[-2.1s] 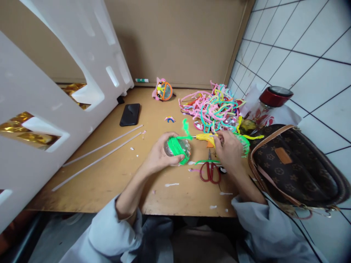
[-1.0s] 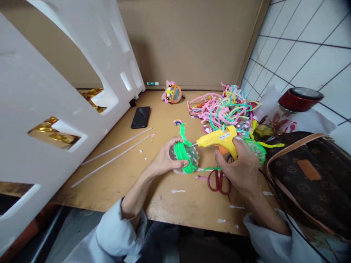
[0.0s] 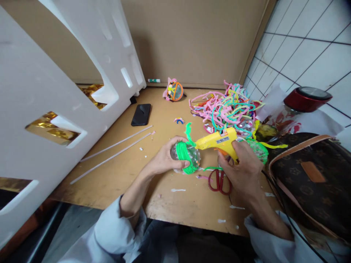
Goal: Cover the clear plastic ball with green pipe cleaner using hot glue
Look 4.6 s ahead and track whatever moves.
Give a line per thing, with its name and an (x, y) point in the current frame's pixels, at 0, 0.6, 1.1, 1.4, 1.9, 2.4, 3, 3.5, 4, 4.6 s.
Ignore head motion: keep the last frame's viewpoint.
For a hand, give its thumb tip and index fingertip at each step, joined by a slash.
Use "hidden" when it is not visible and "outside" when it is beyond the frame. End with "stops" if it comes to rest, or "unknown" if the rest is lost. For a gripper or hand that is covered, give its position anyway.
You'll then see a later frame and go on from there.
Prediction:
yellow hot glue gun: (220, 139) (221, 139) (221, 139) (221, 140) (219, 137) (214, 146) stops
right hand: (221, 151)/(225, 151) (222, 152)/(225, 153) (222, 152)/(226, 153) (222, 152)/(227, 156) (222, 149)/(221, 145) (214, 151)/(212, 141) (211, 158)/(198, 159) (202, 159)/(195, 155) (198, 160)/(191, 161) (199, 161)/(190, 162)

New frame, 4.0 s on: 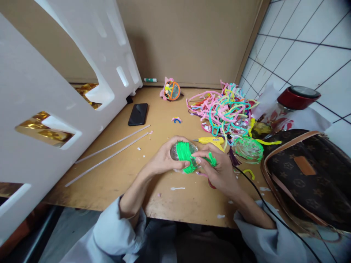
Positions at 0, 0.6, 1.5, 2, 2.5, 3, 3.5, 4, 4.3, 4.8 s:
right hand: (197, 158)/(191, 159) (198, 159)/(189, 159) (197, 158)/(188, 159) (196, 159)/(189, 159) (197, 159)/(189, 160) (197, 159)/(188, 160) (196, 159)/(189, 160) (197, 160)/(188, 150) (194, 160)/(185, 150) (194, 160)/(184, 151)

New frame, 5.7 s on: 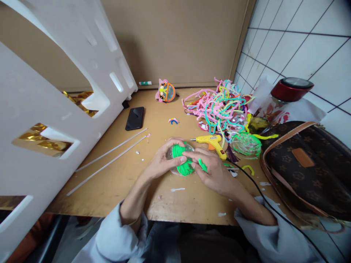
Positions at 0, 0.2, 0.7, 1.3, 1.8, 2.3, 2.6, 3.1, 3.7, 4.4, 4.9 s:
left hand: (186, 158)/(184, 149) (187, 160)/(183, 149) (186, 162)/(184, 150) (186, 163)/(184, 151) (187, 163)/(184, 151) (187, 165)/(185, 153) stops
right hand: (193, 164)/(179, 156) (192, 164)/(179, 157) (197, 156)/(183, 156) (193, 157)/(183, 155) (194, 158)/(183, 156) (198, 152)/(197, 157) (204, 148)/(207, 161) (201, 150)/(198, 155) (200, 146)/(192, 143) (194, 151)/(185, 148) (192, 161)/(181, 154)

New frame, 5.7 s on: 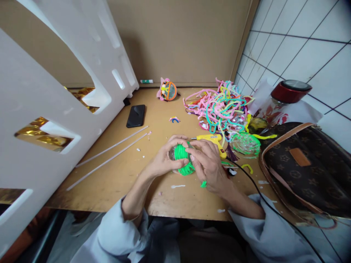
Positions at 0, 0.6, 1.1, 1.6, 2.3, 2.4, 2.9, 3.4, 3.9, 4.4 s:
left hand: (188, 163)/(188, 150) (189, 162)/(187, 143) (189, 163)/(187, 143) (189, 161)/(188, 144) (188, 159)/(185, 141) (189, 159)/(185, 140) (189, 160)/(186, 140) (189, 159)/(187, 146) (190, 153)/(188, 149) (190, 155)/(191, 145)
right hand: (192, 156)/(184, 151) (193, 156)/(183, 152) (197, 147)/(191, 145) (190, 144)/(190, 147) (200, 150)/(188, 146) (197, 151)/(185, 146) (195, 153)/(182, 152) (194, 155)/(181, 156) (195, 154)/(182, 149) (195, 151)/(186, 147)

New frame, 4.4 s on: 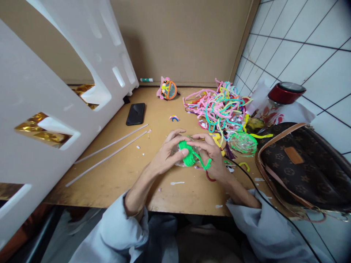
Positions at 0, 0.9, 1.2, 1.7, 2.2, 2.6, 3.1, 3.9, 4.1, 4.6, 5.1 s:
left hand: (190, 152)/(191, 143) (188, 158)/(186, 141) (186, 157)/(184, 140) (186, 157)/(186, 142) (186, 157)/(186, 141) (186, 158)/(187, 142) (187, 158)/(187, 142) stops
right hand: (195, 148)/(185, 145) (193, 150)/(187, 149) (196, 151)/(192, 158) (195, 153)/(195, 160) (197, 156)/(194, 162) (196, 161)/(191, 167) (196, 157)/(191, 160) (192, 145)/(191, 147) (192, 146)/(191, 147) (194, 146)/(192, 152) (194, 149)/(192, 152)

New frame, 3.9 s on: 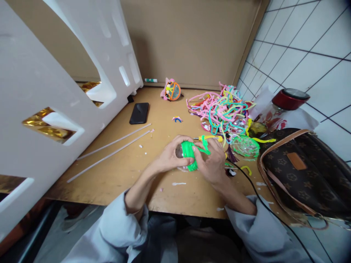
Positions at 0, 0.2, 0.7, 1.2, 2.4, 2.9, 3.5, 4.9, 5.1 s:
left hand: (192, 160)/(193, 144) (192, 160)/(193, 143) (192, 161)/(194, 144) (193, 160)/(193, 144) (191, 157)/(187, 141) (189, 153)/(186, 139) stops
right hand: (196, 146)/(195, 148) (196, 147)/(194, 148) (198, 148)/(195, 153) (198, 151)/(196, 153) (216, 144)/(221, 141) (216, 144)/(224, 147) (217, 145)/(223, 148) (220, 146)/(226, 152) (220, 146)/(227, 152)

